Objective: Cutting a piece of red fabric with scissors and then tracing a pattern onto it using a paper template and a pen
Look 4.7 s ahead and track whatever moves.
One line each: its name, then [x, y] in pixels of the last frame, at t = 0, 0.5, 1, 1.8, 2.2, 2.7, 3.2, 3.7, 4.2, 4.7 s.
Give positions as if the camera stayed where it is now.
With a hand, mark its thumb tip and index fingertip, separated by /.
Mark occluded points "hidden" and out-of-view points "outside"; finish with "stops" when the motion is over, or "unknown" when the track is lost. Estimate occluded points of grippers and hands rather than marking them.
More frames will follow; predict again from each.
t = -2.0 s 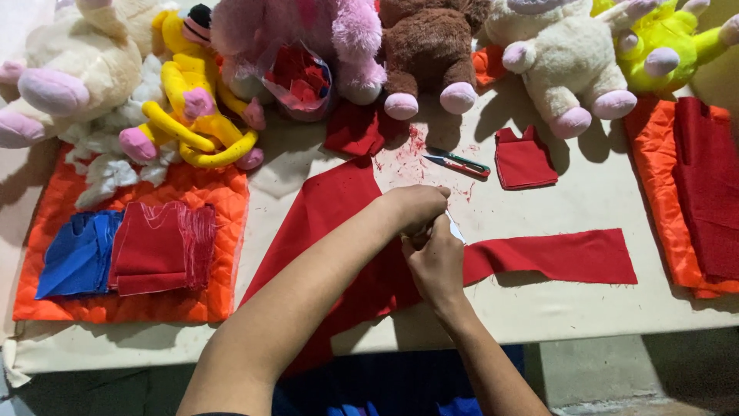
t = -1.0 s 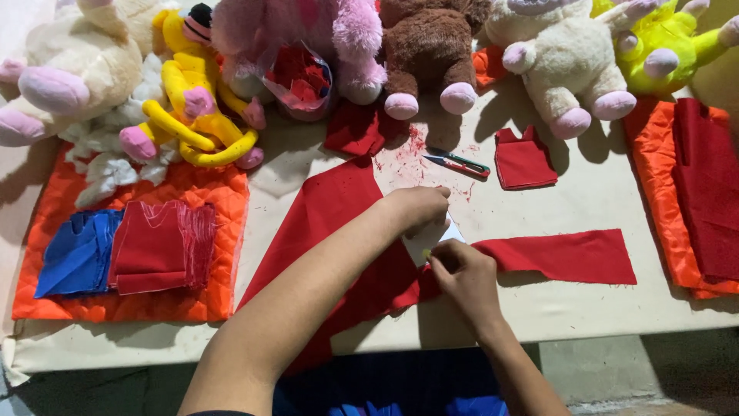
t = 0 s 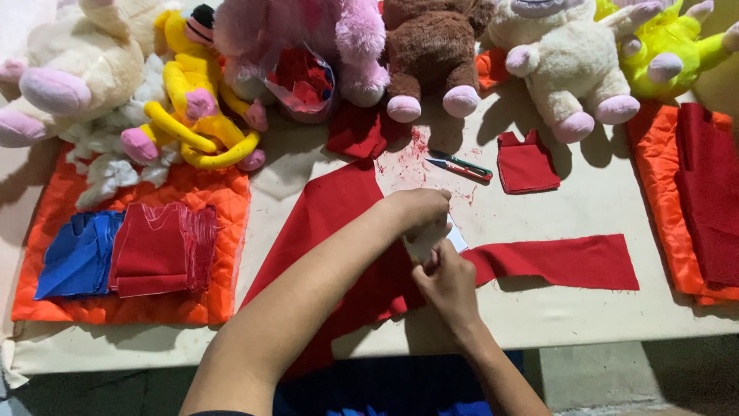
white paper template: [441, 237] [437, 241] [437, 240] [414, 221] [397, 194] [407, 195] [404, 196] [308, 168] [303, 145] [299, 145]
small yellow chalk: [434, 266] [436, 271] [441, 229] [451, 157] [454, 151] [406, 180] [401, 177] [306, 154] [304, 143] [301, 131]
left hand: [418, 230]/[444, 228] [409, 233]/[439, 228] [418, 227]/[438, 226] [405, 239]/[399, 188] [385, 189]/[378, 153] [402, 176]/[393, 151] [398, 183]/[386, 151] [298, 151]/[281, 139] [316, 165]/[307, 166] [408, 197]/[396, 181]
right hand: [420, 265]/[434, 264] [440, 272]/[436, 261] [458, 264]/[447, 257] [453, 159]/[454, 153] [453, 153]/[459, 144] [406, 183]/[409, 176] [404, 181]/[422, 159] [409, 176]/[416, 157] [403, 179]/[409, 162] [463, 169]/[468, 151]

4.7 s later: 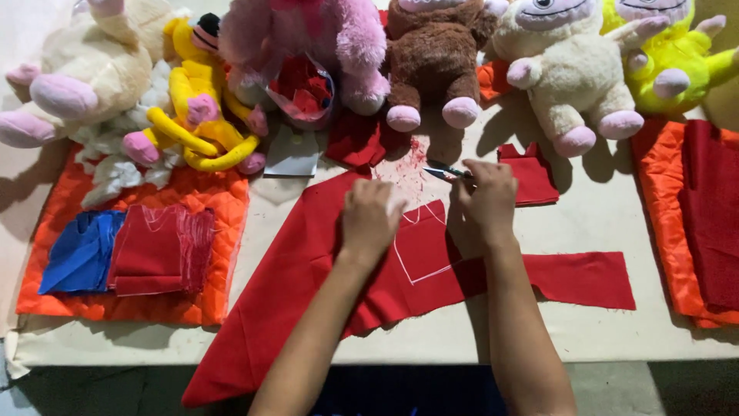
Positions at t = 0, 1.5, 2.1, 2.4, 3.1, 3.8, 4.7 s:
thread snips: [453, 173] [465, 184] [451, 200] [451, 198] [441, 205] stops
left hand: [403, 207]/[392, 191] [415, 211]/[428, 199] [399, 209]/[419, 195] [416, 212]/[413, 179] [418, 211]/[414, 175] [415, 209]/[410, 172] [412, 206]/[413, 180]
right hand: [459, 181]/[464, 163] [468, 183]/[449, 185] [431, 217]/[431, 212] [453, 194]/[437, 216] [443, 207]/[432, 220] [443, 198]/[434, 221] [446, 203]/[437, 214]

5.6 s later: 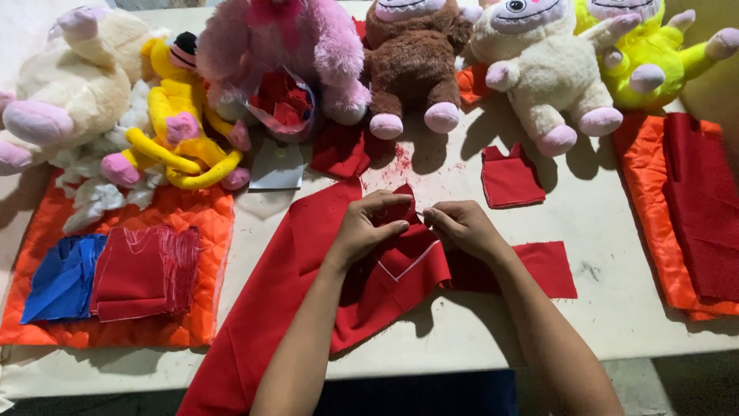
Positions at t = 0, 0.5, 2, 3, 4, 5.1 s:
left hand: [412, 229]/[412, 197] [409, 228]/[411, 197] [411, 232]/[412, 198] [412, 232]/[412, 196] [415, 234]/[415, 197] [404, 216]/[402, 185]

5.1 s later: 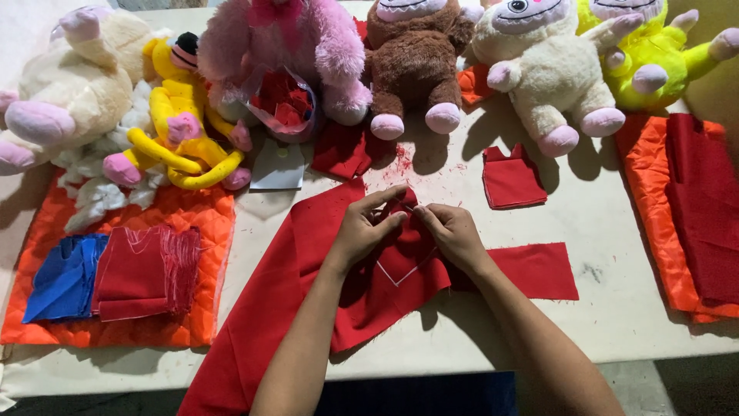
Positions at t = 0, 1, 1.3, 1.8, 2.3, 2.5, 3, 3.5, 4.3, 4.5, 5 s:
thread snips: [413, 211] [412, 212] [412, 212] [412, 212] [413, 212] [422, 210] [435, 192] [332, 101] [437, 206] [434, 209] [421, 203]
small red fabric scrap: hidden hidden hidden hidden hidden [413, 200] [415, 203] [314, 113] hidden hidden hidden
left hand: [404, 216]/[403, 184] [411, 227]/[407, 191] [410, 227]/[404, 188] [411, 228]/[408, 192] [412, 231]/[409, 193] [409, 227]/[404, 190] [411, 228]/[409, 191] [410, 225]/[406, 196] [379, 196]/[369, 174] [381, 195]/[372, 174] [398, 220]/[392, 199]
right hand: [421, 208]/[420, 229] [417, 209]/[415, 229] [416, 209]/[418, 231] [416, 210]/[417, 232] [418, 205]/[417, 229] [431, 197]/[422, 219] [421, 202]/[424, 198] [311, 108]/[314, 114] [419, 230]/[426, 225] [418, 237]/[426, 233] [407, 224]/[408, 225]

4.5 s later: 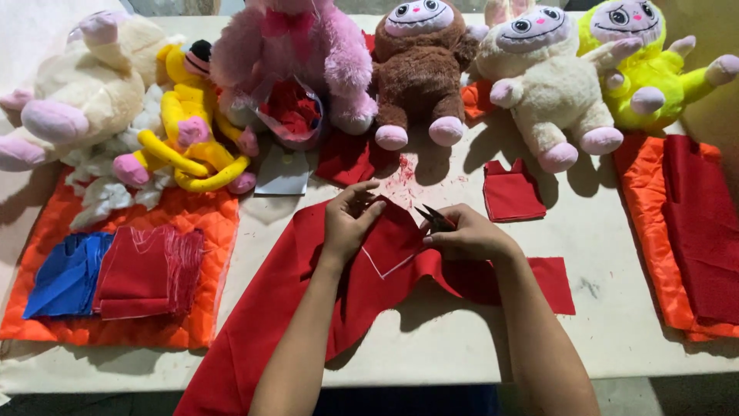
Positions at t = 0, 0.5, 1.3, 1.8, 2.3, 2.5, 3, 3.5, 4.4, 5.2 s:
thread snips: [436, 218] [424, 212] [416, 213] [415, 218] [414, 218] [414, 219] [414, 217] [413, 217] [417, 212] [433, 227]
left hand: [385, 203]/[377, 182] [400, 228]/[395, 207] [400, 217]/[385, 184] [399, 217]/[385, 185] [398, 216]/[382, 186] [399, 216]/[382, 185] [397, 214]/[380, 183] [396, 215]/[379, 184] [399, 213]/[379, 183] [380, 200]/[362, 182]
right hand: [420, 245]/[428, 241] [409, 232]/[411, 233] [420, 211]/[418, 231] [418, 216]/[414, 230] [417, 216]/[413, 228] [418, 217]/[414, 230] [415, 213]/[412, 229] [415, 215]/[413, 230] [422, 207]/[416, 226] [425, 248]/[423, 243]

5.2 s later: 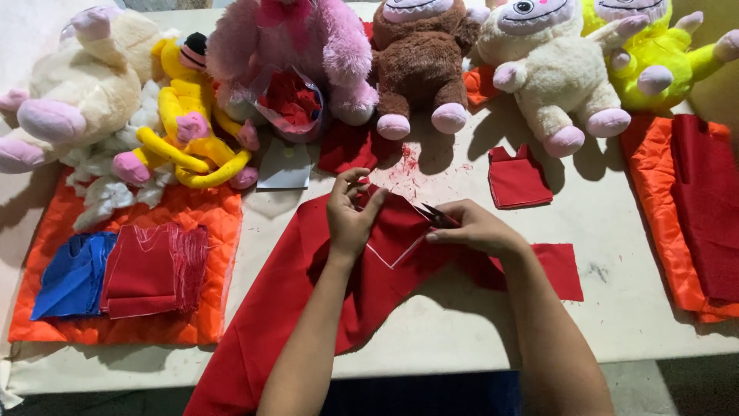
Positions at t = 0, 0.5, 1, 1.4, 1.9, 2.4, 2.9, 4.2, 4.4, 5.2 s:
large red fabric piece: [365, 274] [367, 274] [378, 279] [383, 291] [369, 279] [345, 269] [358, 267] [362, 257] [362, 258] [352, 254]
thread snips: [438, 216] [471, 210] [541, 241] [594, 240] [616, 222] [486, 202] [459, 234] [490, 241] [492, 235] [450, 200]
left hand: [383, 190]/[364, 173] [382, 189]/[371, 174] [408, 208]/[399, 189] [401, 224]/[380, 189] [317, 216]/[307, 203] [439, 263]/[421, 214] [278, 275]/[243, 237] [423, 256]/[420, 213] [422, 285]/[402, 213] [432, 286]/[427, 220]
right hand: [431, 238]/[428, 232] [473, 208]/[468, 222] [534, 271]/[554, 259] [590, 267]/[592, 261] [607, 247]/[619, 244] [489, 215]/[485, 204] [461, 240]/[461, 228] [488, 249]/[485, 238] [486, 244]/[481, 229] [433, 236]/[429, 229]

